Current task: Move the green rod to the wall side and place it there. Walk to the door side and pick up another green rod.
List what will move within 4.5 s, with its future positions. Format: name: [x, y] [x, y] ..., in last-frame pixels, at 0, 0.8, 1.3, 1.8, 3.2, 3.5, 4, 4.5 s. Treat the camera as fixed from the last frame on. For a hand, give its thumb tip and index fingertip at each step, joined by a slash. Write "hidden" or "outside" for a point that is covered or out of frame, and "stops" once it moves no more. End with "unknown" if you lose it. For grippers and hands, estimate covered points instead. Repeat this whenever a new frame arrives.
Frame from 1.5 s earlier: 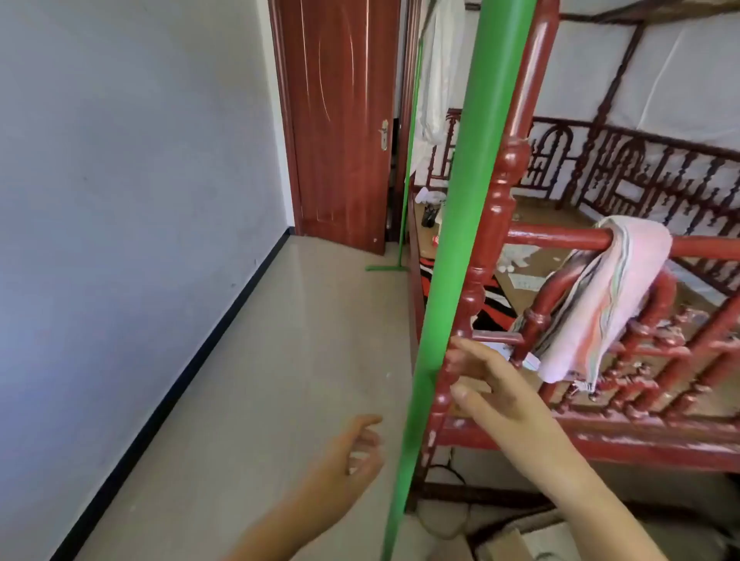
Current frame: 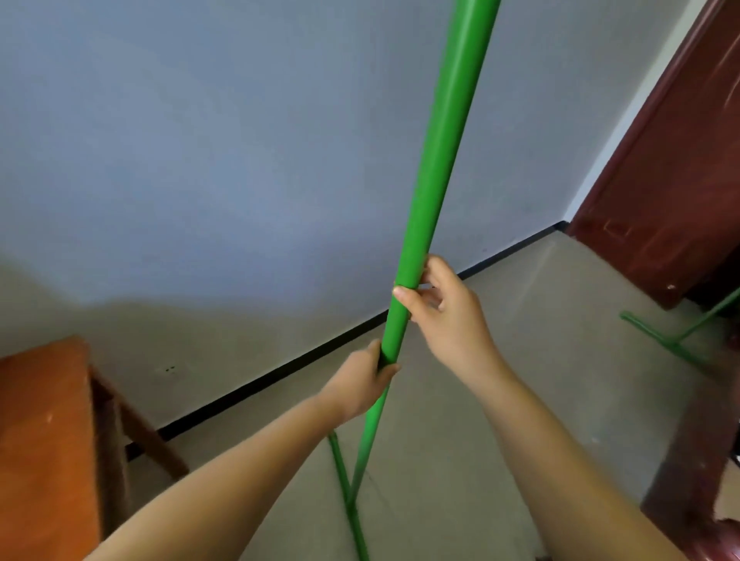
green rod with T-shaped base: [406, 281] [137, 229] [88, 237] [84, 239] [258, 319] [258, 319] hidden hidden
left hand: [396, 363]/[385, 359] [181, 298]/[174, 301] [131, 287]/[123, 288] [124, 284]/[116, 281] [368, 386]/[374, 364] [477, 329]/[484, 309] [557, 255]/[567, 243] [635, 229]/[644, 221]
right hand: [393, 287]/[400, 276] [114, 220]/[119, 204] [48, 204]/[57, 195] [41, 200]/[51, 191] [518, 399]/[528, 378] [623, 368]/[639, 354] [669, 318]/[688, 309] outside

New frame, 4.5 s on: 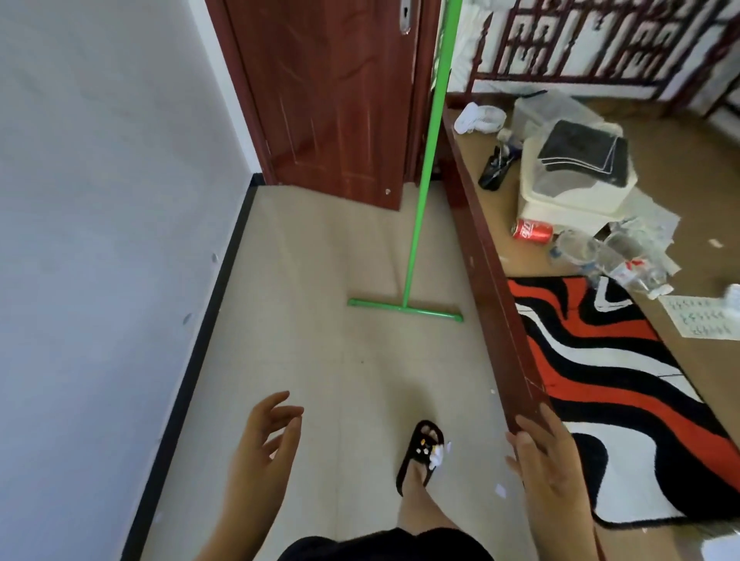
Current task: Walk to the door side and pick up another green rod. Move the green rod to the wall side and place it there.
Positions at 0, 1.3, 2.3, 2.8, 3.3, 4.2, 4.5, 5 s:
green rod with T-shaped base: [430, 150] [430, 150] [319, 24] [218, 29] [175, 46] [126, 38] [110, 18] [137, 19]
left hand: [298, 421]/[298, 396] [442, 92]/[438, 78] [342, 75]/[335, 78] [252, 75]/[247, 80] [206, 78]/[210, 88] [168, 75]/[169, 86] [172, 78]/[168, 88] [184, 70]/[182, 76]
right hand: [518, 434]/[534, 400] [457, 49]/[452, 38] [335, 43]/[328, 36] [239, 40]/[231, 35] [194, 37]/[181, 40] [160, 31]/[149, 35] [158, 14]/[146, 21] [170, 9]/[156, 14]

